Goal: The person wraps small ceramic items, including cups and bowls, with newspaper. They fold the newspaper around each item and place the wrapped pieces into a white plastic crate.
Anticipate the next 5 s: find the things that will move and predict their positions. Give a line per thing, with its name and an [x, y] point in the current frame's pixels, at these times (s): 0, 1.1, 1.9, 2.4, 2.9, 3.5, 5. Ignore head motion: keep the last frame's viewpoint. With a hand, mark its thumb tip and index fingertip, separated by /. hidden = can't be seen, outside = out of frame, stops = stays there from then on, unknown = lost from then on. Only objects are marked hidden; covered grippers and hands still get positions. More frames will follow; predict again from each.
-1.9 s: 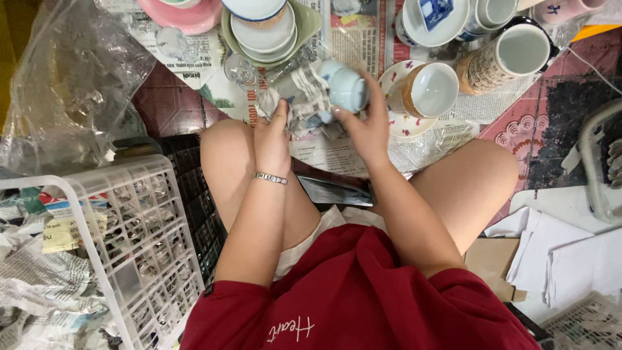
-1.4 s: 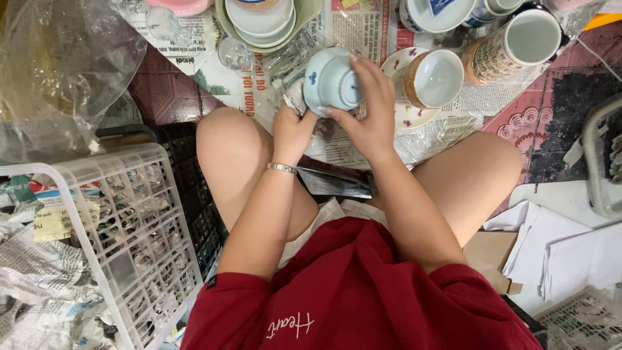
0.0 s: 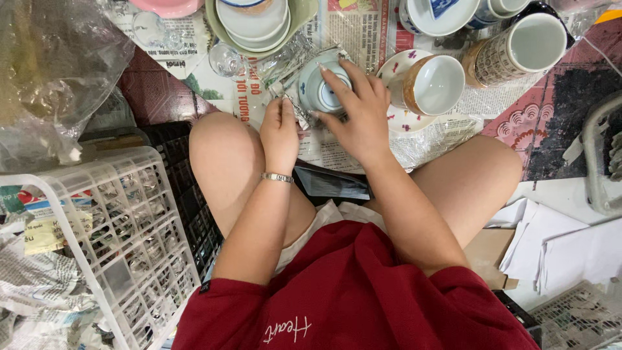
crumpled newspaper sheet with blue print: hidden hidden hidden outside outside [334, 197] [343, 184]
left hand: [287, 102]/[292, 104] [306, 122]/[291, 86] [314, 126]/[306, 97] [301, 120]/[305, 103] [292, 111]/[299, 102] [305, 191]/[332, 160] [324, 177]/[323, 153]
right hand: [319, 118]/[327, 71] [318, 123]/[330, 77] [404, 76]/[406, 25] outside unknown

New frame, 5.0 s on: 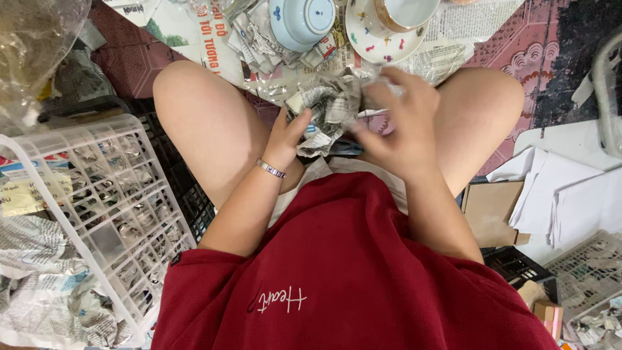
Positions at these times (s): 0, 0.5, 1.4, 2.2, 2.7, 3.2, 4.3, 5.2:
crumpled newspaper sheet with blue print: [326, 112] [331, 136] [341, 132] [324, 136] [331, 146] [351, 156] [331, 180] [362, 142]
small blue-rimmed cup: hidden hidden hidden hidden hidden [298, 162] hidden [420, 89]
left hand: [308, 112]/[307, 93] [331, 138]/[328, 104] [317, 131]/[320, 100] [280, 116]/[304, 102] [289, 147]/[301, 119] [272, 137]/[315, 132] [280, 125]/[314, 120] [300, 130]/[307, 131]
right hand: [365, 123]/[380, 85] [356, 123]/[352, 110] [356, 126]/[358, 107] [352, 119]/[338, 131] [358, 169]/[381, 121] [406, 104]/[388, 99] [359, 150]/[362, 110] [420, 102]/[421, 81]

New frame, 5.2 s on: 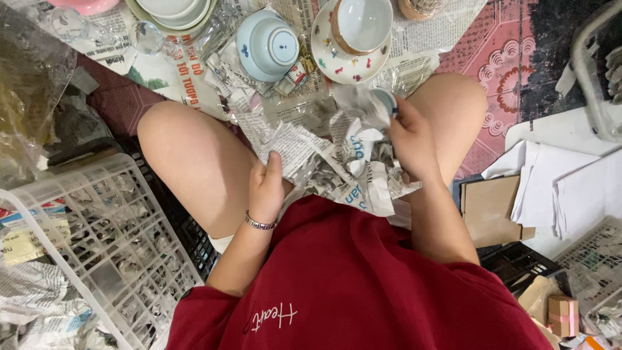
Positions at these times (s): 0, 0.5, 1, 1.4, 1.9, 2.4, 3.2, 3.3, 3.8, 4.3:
crumpled newspaper sheet with blue print: [335, 158] [312, 164] [309, 163] [347, 195] [337, 185] [346, 172] [335, 160] [338, 156] [288, 192] [155, 161]
small blue-rimmed cup: [382, 103] [425, 50] [418, 51] stops
left hand: [274, 155]/[283, 154] [265, 159]/[271, 146] [267, 157]/[258, 135] [308, 179]/[315, 144] [284, 164]/[295, 130] [308, 153]/[293, 120] [338, 206]/[333, 164] [349, 231]/[339, 162] [283, 171]/[296, 150] [227, 125]/[235, 95]
right hand: [382, 115]/[382, 95] [424, 62]/[436, 48] [411, 98]/[415, 76] [370, 196]/[341, 144] [379, 169]/[353, 174] [378, 147]/[372, 128] [409, 114]/[409, 109] [404, 118]/[407, 112] [371, 115]/[384, 93] [271, 84]/[283, 27]

